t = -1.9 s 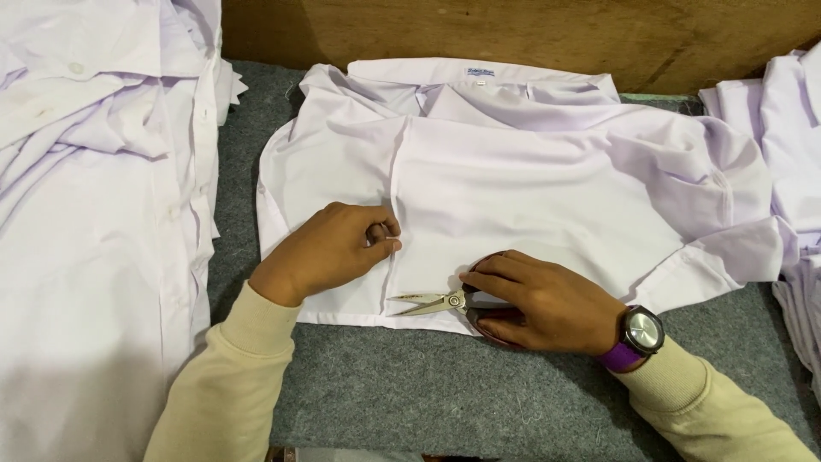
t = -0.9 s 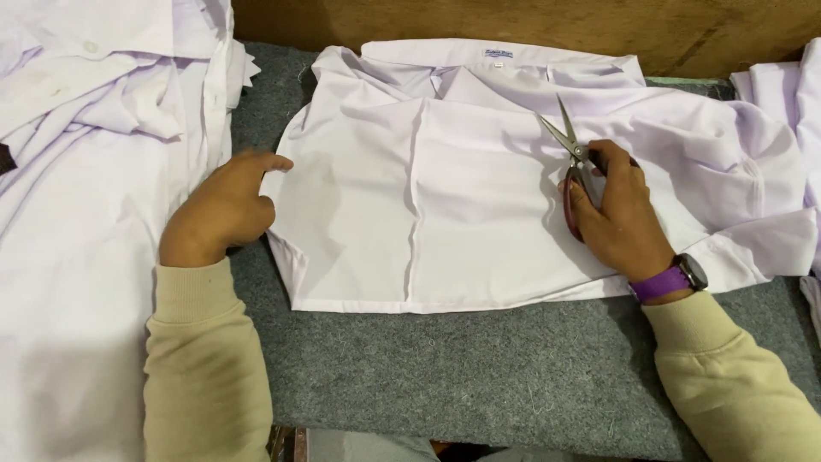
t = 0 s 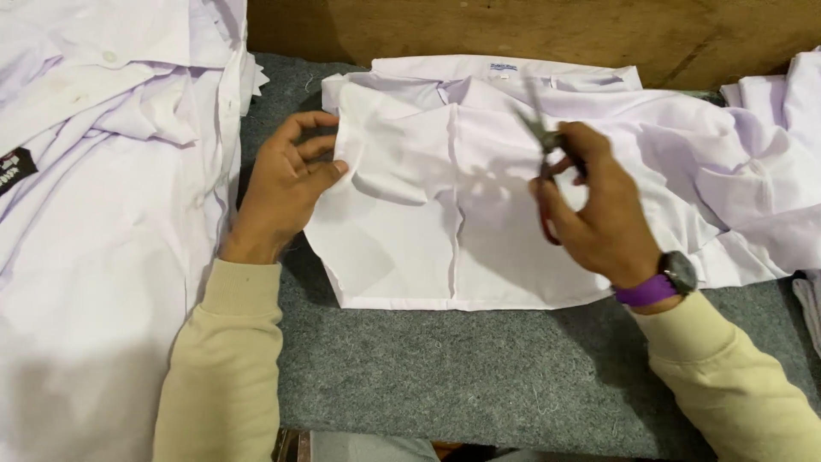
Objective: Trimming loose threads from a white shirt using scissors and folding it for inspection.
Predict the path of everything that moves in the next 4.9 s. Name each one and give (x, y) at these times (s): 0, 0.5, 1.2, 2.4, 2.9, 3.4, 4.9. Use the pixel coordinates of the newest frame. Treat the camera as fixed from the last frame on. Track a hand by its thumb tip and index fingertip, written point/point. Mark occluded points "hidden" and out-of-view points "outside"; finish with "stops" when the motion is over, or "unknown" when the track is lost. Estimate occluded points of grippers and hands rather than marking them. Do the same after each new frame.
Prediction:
scissors with dark red handles: (549, 141) (456, 191) (458, 194) (454, 196) (453, 196) (456, 192) (466, 210)
left hand: (348, 166)/(334, 125) (404, 175)/(402, 155) (420, 191)/(421, 177) (416, 191)/(417, 179) (422, 188)/(422, 178) (418, 190)/(419, 184) (404, 166)/(401, 156)
right hand: (541, 185)/(560, 128) (462, 216)/(467, 169) (462, 214)/(468, 174) (456, 218)/(469, 174) (459, 216)/(466, 173) (466, 210)/(469, 172) (463, 239)/(462, 200)

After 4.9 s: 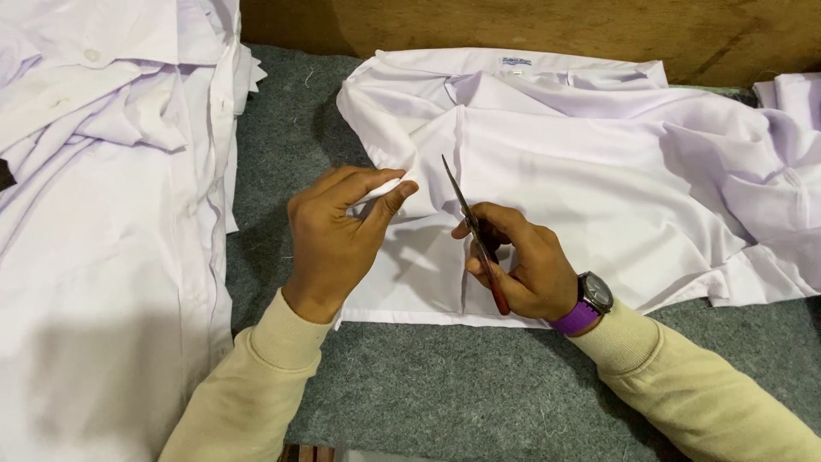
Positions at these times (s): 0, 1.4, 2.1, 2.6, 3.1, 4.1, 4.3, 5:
scissors with dark red handles: (473, 226) (494, 222) (491, 233) (487, 237) (493, 234) (482, 234) (481, 235) (477, 243)
left hand: (407, 181)/(404, 170) (442, 226)/(447, 211) (452, 234)/(465, 232) (459, 240)/(466, 219) (452, 227)/(458, 221) (450, 239)/(457, 235) (451, 240)/(456, 237) (453, 249)/(453, 245)
right hand: (469, 258)/(469, 214) (468, 251)/(503, 193) (473, 240)/(506, 208) (462, 249)/(500, 214) (466, 244)/(507, 211) (471, 244)/(502, 208) (468, 246)/(496, 209) (476, 250)/(499, 214)

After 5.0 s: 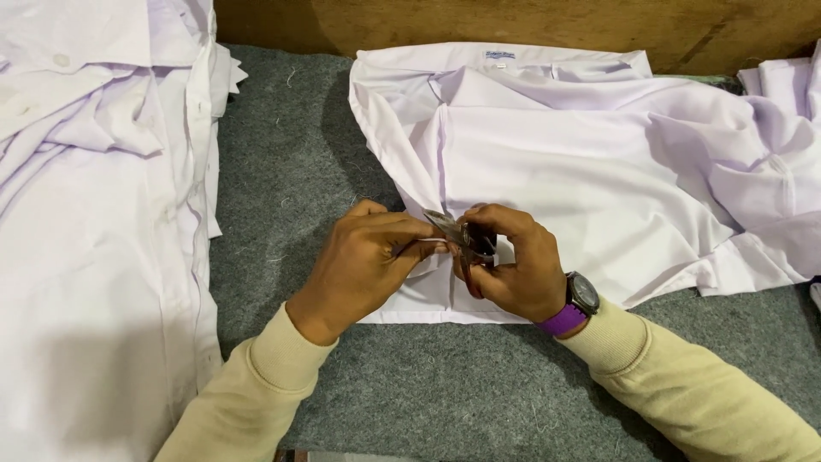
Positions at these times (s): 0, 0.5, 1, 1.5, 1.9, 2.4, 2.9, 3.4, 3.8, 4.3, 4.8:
scissors with dark red handles: (463, 239) (470, 231) (477, 213) (477, 215) (474, 223) (475, 218) stops
left hand: (438, 246)/(438, 241) (440, 246)/(445, 238) (421, 209)/(422, 207) (418, 210)/(413, 201) (409, 208)/(409, 200) (414, 216)/(414, 207) stops
right hand: (463, 246)/(484, 208) (451, 242)/(481, 203) (469, 234)/(484, 192) (481, 236)/(482, 195) (478, 243)/(472, 204) (481, 232)/(474, 198) stops

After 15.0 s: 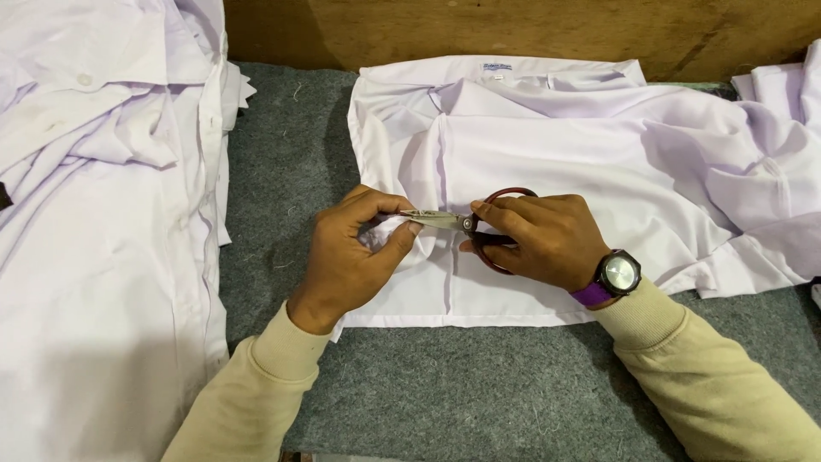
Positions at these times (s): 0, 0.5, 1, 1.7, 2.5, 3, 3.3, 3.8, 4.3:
scissors with dark red handles: (467, 225) (467, 226) (473, 219) (469, 225) (481, 205) (480, 207) (473, 219) (460, 234) (454, 237)
left hand: (412, 223)/(413, 213) (412, 225)/(413, 218) (411, 214)/(415, 211) (381, 194)/(387, 204) (404, 221)/(410, 206) (391, 197)/(393, 194) (373, 186)/(379, 186) (392, 200)/(395, 201) (401, 206)/(404, 208)
right hand: (477, 235)/(474, 207) (472, 239)/(469, 206) (472, 235)/(475, 202) (471, 240)/(470, 206) (478, 228)/(485, 188) (479, 230)/(484, 191) (470, 238)/(475, 201) (463, 251)/(462, 218) (462, 255)/(457, 221)

